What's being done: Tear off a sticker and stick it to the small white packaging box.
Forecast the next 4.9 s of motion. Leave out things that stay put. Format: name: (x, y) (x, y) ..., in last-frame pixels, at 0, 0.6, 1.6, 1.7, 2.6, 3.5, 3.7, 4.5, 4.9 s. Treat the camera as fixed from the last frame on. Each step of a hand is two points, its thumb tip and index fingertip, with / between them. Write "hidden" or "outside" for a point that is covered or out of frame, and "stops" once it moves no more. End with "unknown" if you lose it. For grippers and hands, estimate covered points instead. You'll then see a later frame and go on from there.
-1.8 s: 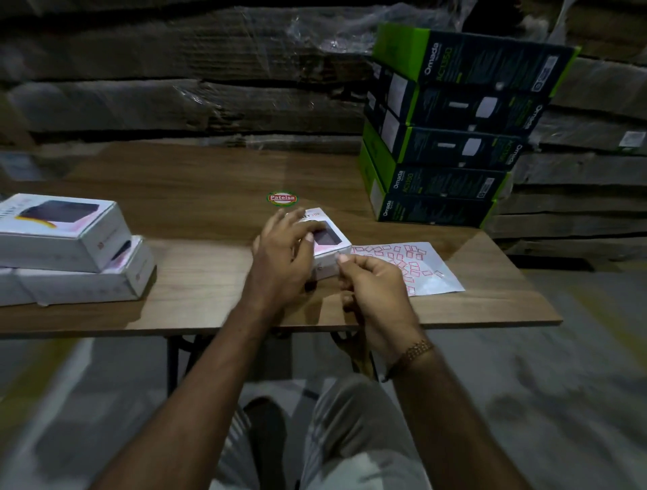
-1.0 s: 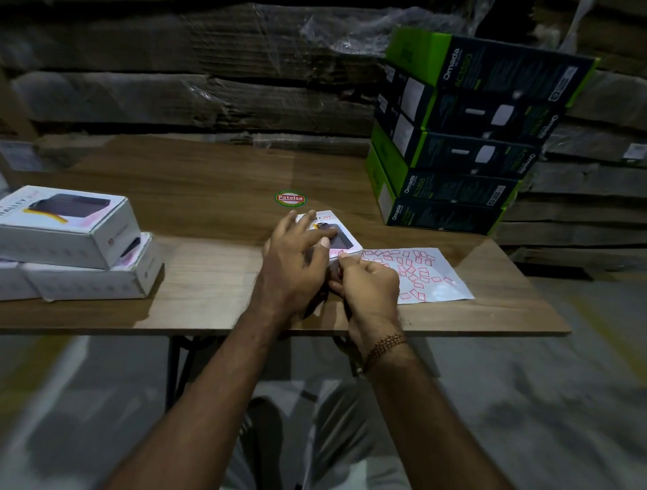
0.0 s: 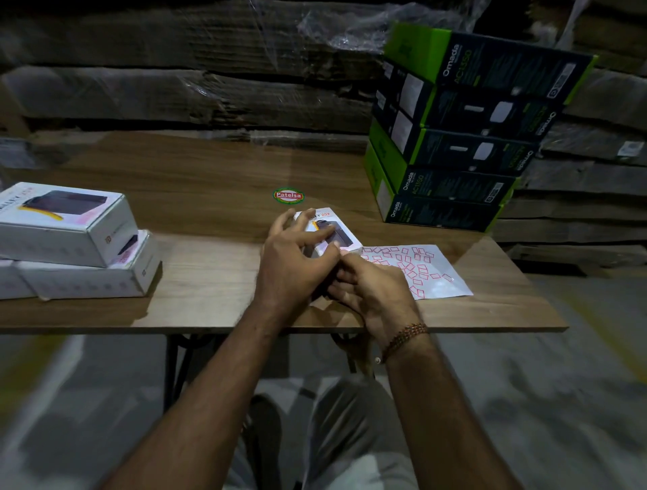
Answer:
small white Halley packaging box: (332, 238) (331, 240) (333, 239) (333, 240) (331, 240) (330, 225) (330, 224) (339, 231) (339, 226)
left hand: (333, 246)/(334, 225) (331, 243)/(332, 224) (330, 239)/(332, 225) (328, 233)/(330, 226) (327, 237)/(332, 221) (307, 229)/(288, 192) (301, 230)/(272, 181) (326, 250)/(295, 191) (308, 253)/(295, 195)
right hand: (333, 254)/(331, 266) (338, 250)/(333, 268) (341, 262)/(347, 268) (346, 262)/(348, 266) (335, 263)/(350, 265) (340, 245)/(357, 228) (334, 250)/(358, 231) (330, 268)/(352, 222) (343, 255)/(357, 220)

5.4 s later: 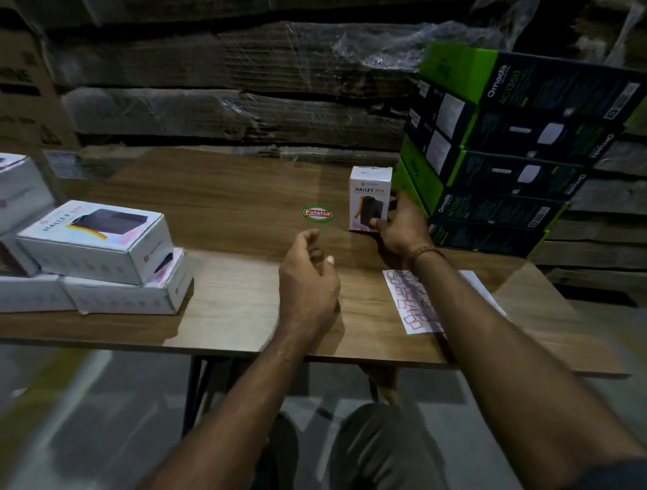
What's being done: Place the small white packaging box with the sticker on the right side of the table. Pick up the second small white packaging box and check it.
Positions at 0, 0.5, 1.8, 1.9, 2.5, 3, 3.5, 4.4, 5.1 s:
small white Halley packaging box: (98, 240) (98, 240) (97, 236) (96, 237) (280, 241) (304, 269) (294, 262) (311, 271) (314, 257)
left hand: (327, 256)/(317, 229) (325, 254)/(315, 231) (29, 266)/(13, 235) (26, 275)/(12, 247) (253, 259)/(217, 244) (305, 294)/(265, 229) (283, 250)/(284, 255) (270, 231)/(306, 276) (313, 274)/(271, 236)
right hand: (371, 223)/(385, 197) (374, 215)/(387, 201) (84, 264)/(145, 189) (90, 272)/(136, 196) (271, 287)/(305, 230) (291, 317)/(335, 272) (289, 333)/(323, 261) (311, 298)/(332, 273) (324, 286)/(339, 263)

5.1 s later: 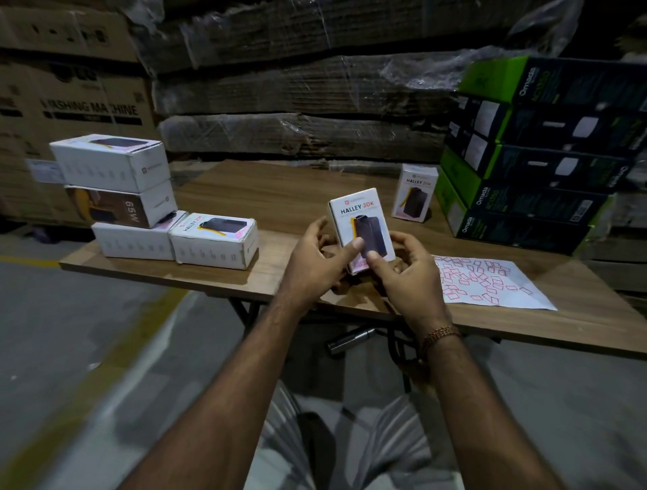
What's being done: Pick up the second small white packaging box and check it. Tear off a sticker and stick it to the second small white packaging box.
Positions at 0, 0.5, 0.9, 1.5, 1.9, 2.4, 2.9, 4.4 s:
white sheet of red-bordered stickers: (485, 282) (485, 282) (474, 280) (485, 281) (480, 279) (479, 278) (482, 279) (465, 280)
left hand: (361, 239)/(325, 213) (352, 261)/(331, 218) (381, 243)/(360, 215) (461, 285)/(474, 264) (463, 289)/(475, 267) (469, 287)/(473, 266) (467, 291)/(474, 267) (393, 228)/(342, 185)
right hand: (369, 252)/(383, 235) (423, 253)/(422, 245) (531, 288)/(522, 279) (535, 296)/(526, 281) (501, 277)/(498, 277) (496, 279)/(494, 283) (503, 273)/(500, 280) (499, 273)/(498, 274)

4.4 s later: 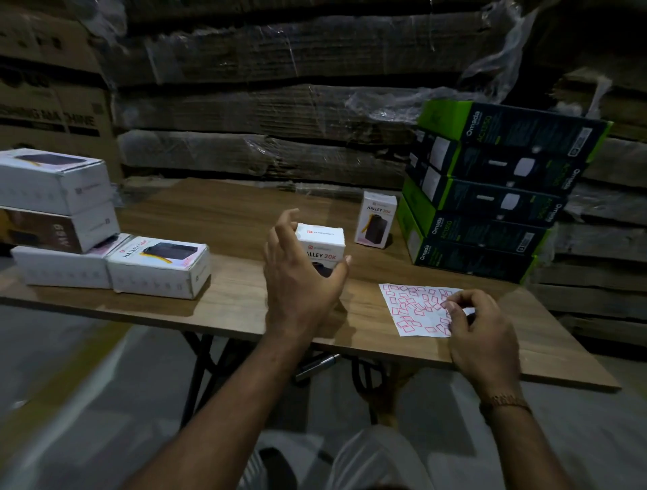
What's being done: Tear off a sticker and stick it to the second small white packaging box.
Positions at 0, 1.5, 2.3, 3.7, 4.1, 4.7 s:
small white Halley packaging box: (321, 253) (346, 281) (353, 284) (350, 279) stops
small red-bordered sticker: (444, 304) (444, 304) (373, 263) (357, 278) stops
left hand: (349, 259)/(298, 214) (360, 281)/(362, 238) (354, 286)/(342, 243) (356, 293)/(345, 259) (357, 291)/(344, 259) (354, 287)/(342, 256)
right hand: (452, 303)/(451, 304) (451, 302)/(450, 303) (382, 260)/(379, 256) (367, 274)/(364, 269) (367, 273)/(364, 269) (373, 275)/(368, 267)

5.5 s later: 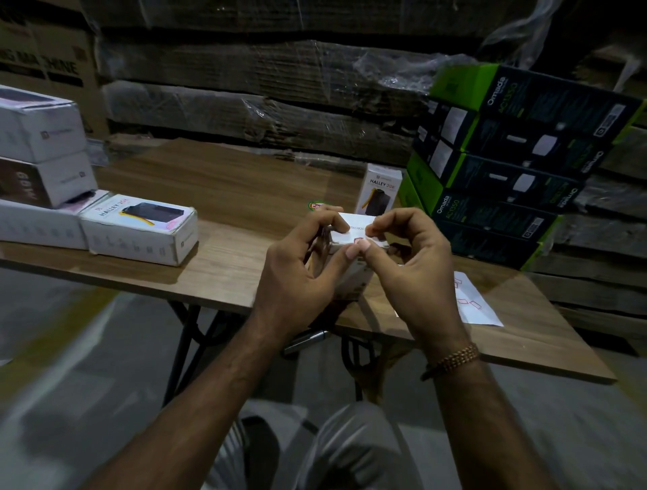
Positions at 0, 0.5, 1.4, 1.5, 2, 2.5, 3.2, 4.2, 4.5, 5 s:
small white Halley packaging box: (353, 253) (349, 254) (351, 256) (352, 256) (338, 246) (337, 252) (350, 249) (344, 253) stops
white sheet of red-bordered stickers: (465, 299) (465, 299) (465, 299) (465, 299) (465, 299) (465, 299) (465, 299) (438, 296) (437, 296) (429, 291)
small red-bordered sticker: (359, 241) (357, 238) (359, 244) (359, 243) (341, 209) hidden hidden hidden hidden hidden
left hand: (355, 245)/(343, 227) (352, 249)/(339, 221) (353, 253)/(342, 227) (352, 250)/(341, 225) (329, 236)/(316, 190) (317, 215)/(332, 235) (340, 285)/(326, 214) (339, 293)/(335, 226) (339, 294)/(336, 227) (358, 265)/(345, 225)
right hand: (362, 241)/(376, 228) (360, 232)/(371, 221) (364, 226)/(375, 217) (375, 221)/(380, 216) (347, 279)/(370, 223) (341, 273)/(361, 231) (360, 261)/(376, 241) (495, 299)/(489, 291) (489, 304)/(473, 292) (463, 308)/(457, 302)

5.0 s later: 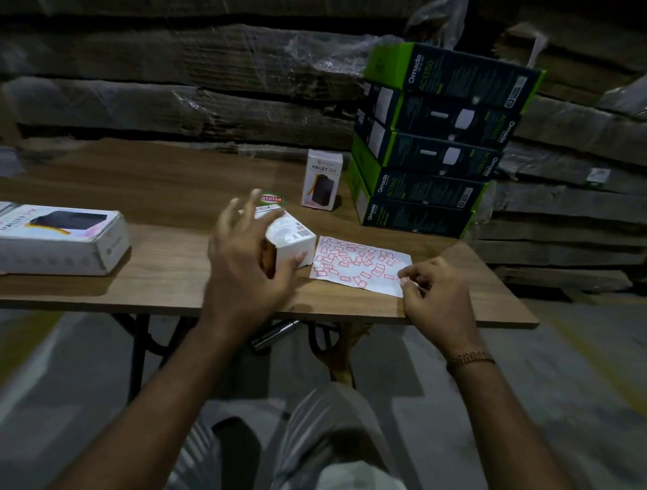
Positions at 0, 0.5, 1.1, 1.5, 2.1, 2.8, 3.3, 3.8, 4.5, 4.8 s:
left hand: (299, 251)/(282, 212) (385, 277)/(395, 261) stops
right hand: (406, 280)/(401, 275) (410, 283)/(403, 280) (412, 283)/(401, 277) (411, 284)/(401, 280) (407, 278)/(404, 278) (404, 272)/(402, 273) (405, 273)/(402, 273) (403, 278)/(401, 278) (410, 278)/(407, 280) (418, 275)/(413, 278)

